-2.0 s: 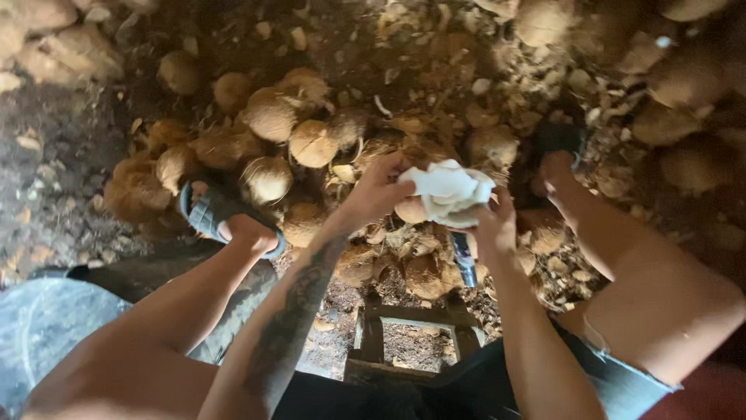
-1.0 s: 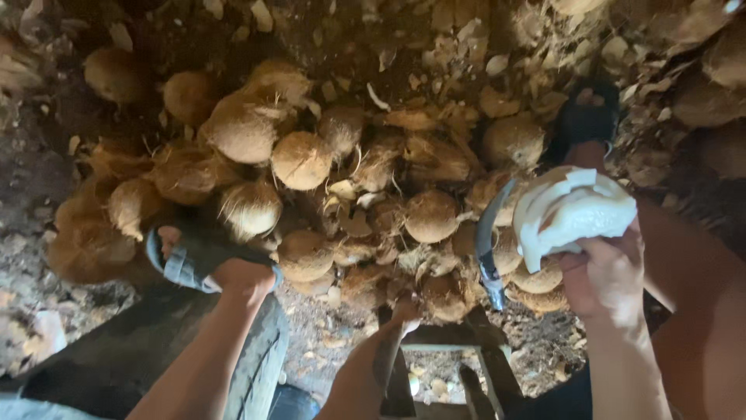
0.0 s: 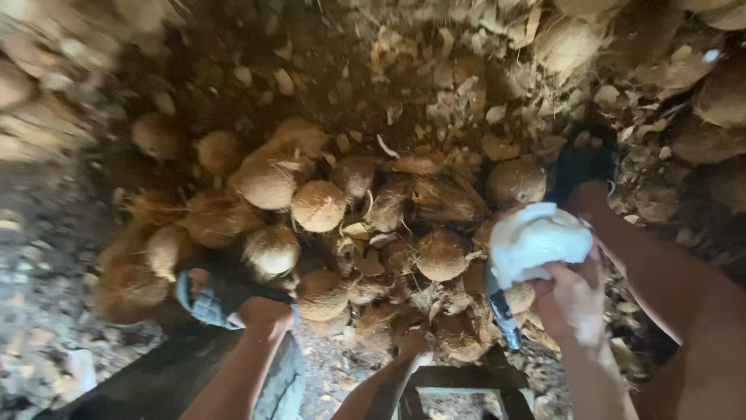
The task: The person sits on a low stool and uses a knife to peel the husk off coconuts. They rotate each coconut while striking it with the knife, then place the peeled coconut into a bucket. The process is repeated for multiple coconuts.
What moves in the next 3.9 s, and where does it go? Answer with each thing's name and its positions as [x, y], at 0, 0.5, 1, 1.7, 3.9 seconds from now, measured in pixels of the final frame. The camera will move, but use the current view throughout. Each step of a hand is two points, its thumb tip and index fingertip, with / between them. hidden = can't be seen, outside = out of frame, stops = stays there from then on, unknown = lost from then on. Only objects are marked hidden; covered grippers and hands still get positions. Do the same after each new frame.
stack of white coconut meat pieces: [537, 243] [486, 247] [498, 252] [508, 257] [513, 237]
small white coconut meat chunk: hidden [398, 254] [473, 244] hidden hidden
curved sliver of coconut meat: [386, 147] [386, 147] [386, 147] hidden [371, 125]
left hand: [435, 349]/[425, 334] [391, 281]/[392, 274] [483, 268]/[468, 244] [380, 163]/[385, 163] [363, 139]/[354, 139]
right hand: [541, 267]/[563, 221] [509, 270]/[521, 237] [513, 267]/[525, 236] [518, 268]/[533, 247] [514, 291]/[540, 268]

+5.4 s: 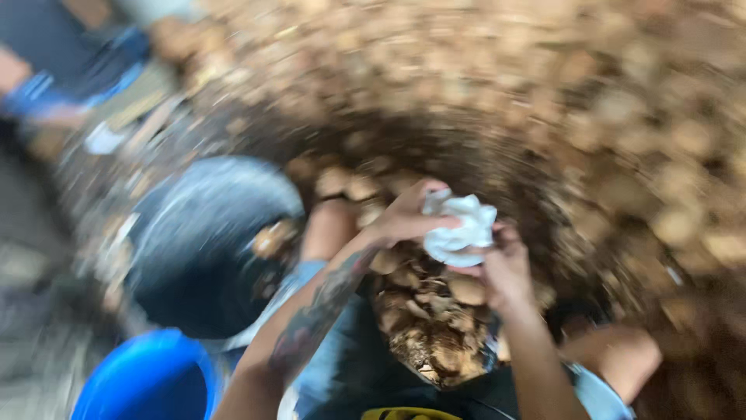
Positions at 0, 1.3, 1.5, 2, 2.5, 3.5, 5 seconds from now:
stack of white coconut meat pieces: [459, 229] [225, 260] [234, 261] [234, 268] [230, 264] hidden hidden
curved knife with dark handle: hidden hidden hidden hidden hidden [506, 330] [530, 273]
left hand: [461, 232]/[447, 194] [238, 257]/[226, 266] [246, 257]/[231, 265] [248, 277]/[226, 283] [228, 276]/[221, 272] [474, 290]/[473, 277] [478, 268]/[466, 258]
right hand: [467, 248]/[479, 231] [265, 244]/[266, 241] [266, 225]/[264, 227] [277, 214]/[274, 216] [352, 186]/[349, 186] [482, 360]/[503, 362] [501, 276]/[504, 286]

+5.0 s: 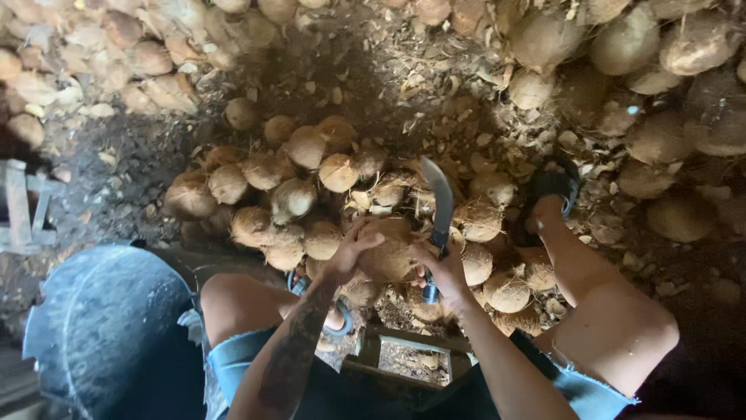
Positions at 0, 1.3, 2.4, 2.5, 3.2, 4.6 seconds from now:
curved knife with dark handle: [441, 228] [406, 288] [477, 247] [454, 252] [430, 245] [386, 315]
round brown coconut: [386, 249] [360, 272] [348, 252] [352, 252] [365, 263] [347, 254]
left hand: [389, 241]/[382, 221] [361, 244]/[355, 245] [327, 238]/[348, 234] [330, 240]/[351, 236] [339, 237]/[369, 237] [326, 243]/[352, 237]
right hand: [410, 246]/[422, 248] [406, 323]/[410, 319] [432, 257]/[440, 256] [420, 262]/[427, 257] [404, 268]/[407, 266] [401, 334]/[407, 345]

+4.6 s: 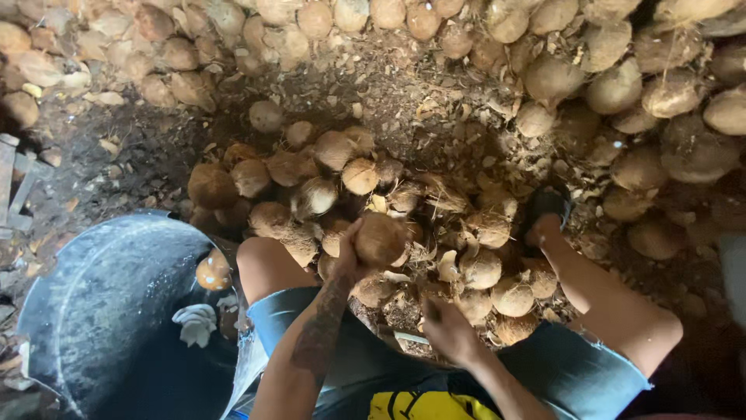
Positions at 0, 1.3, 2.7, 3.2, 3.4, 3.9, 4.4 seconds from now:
curved knife with dark handle: [422, 294] [422, 272] [415, 267] [499, 332] [450, 292] [432, 292] [424, 285]
right hand: [435, 313]/[443, 321] [429, 316]/[421, 297] [445, 328]/[435, 332] [441, 322]/[441, 326] [442, 324]/[442, 335] [430, 324]/[433, 314] [425, 320]/[427, 319]

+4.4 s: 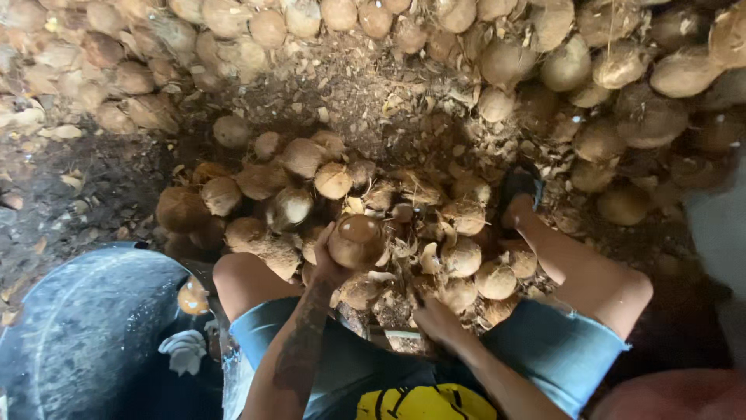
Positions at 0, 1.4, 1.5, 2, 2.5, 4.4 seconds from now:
curved knife with dark handle: [409, 283] [522, 298] [489, 305] [460, 307] [489, 286] [436, 302]
left hand: [334, 231]/[362, 228] [347, 236]/[363, 236] [348, 236]/[363, 236] [355, 238]/[368, 237] [351, 238]/[366, 236] [339, 232]/[368, 226]
right hand: [414, 318]/[416, 317] [438, 309]/[436, 312] [428, 312]/[428, 316] [451, 307]/[430, 316] [430, 318]/[429, 315] [424, 324]/[434, 339]

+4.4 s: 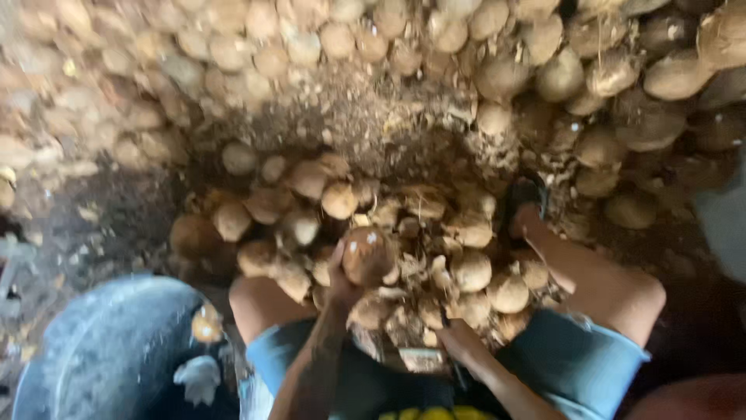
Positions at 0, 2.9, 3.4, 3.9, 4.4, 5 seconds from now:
curved knife with dark handle: [443, 313] [411, 291] [433, 312] [396, 292] [386, 296] [426, 288]
right hand: [433, 336]/[443, 350] [434, 346]/[426, 335] [432, 339]/[432, 346] [427, 341]/[419, 334] [412, 351]/[415, 321] [433, 337]/[436, 340]

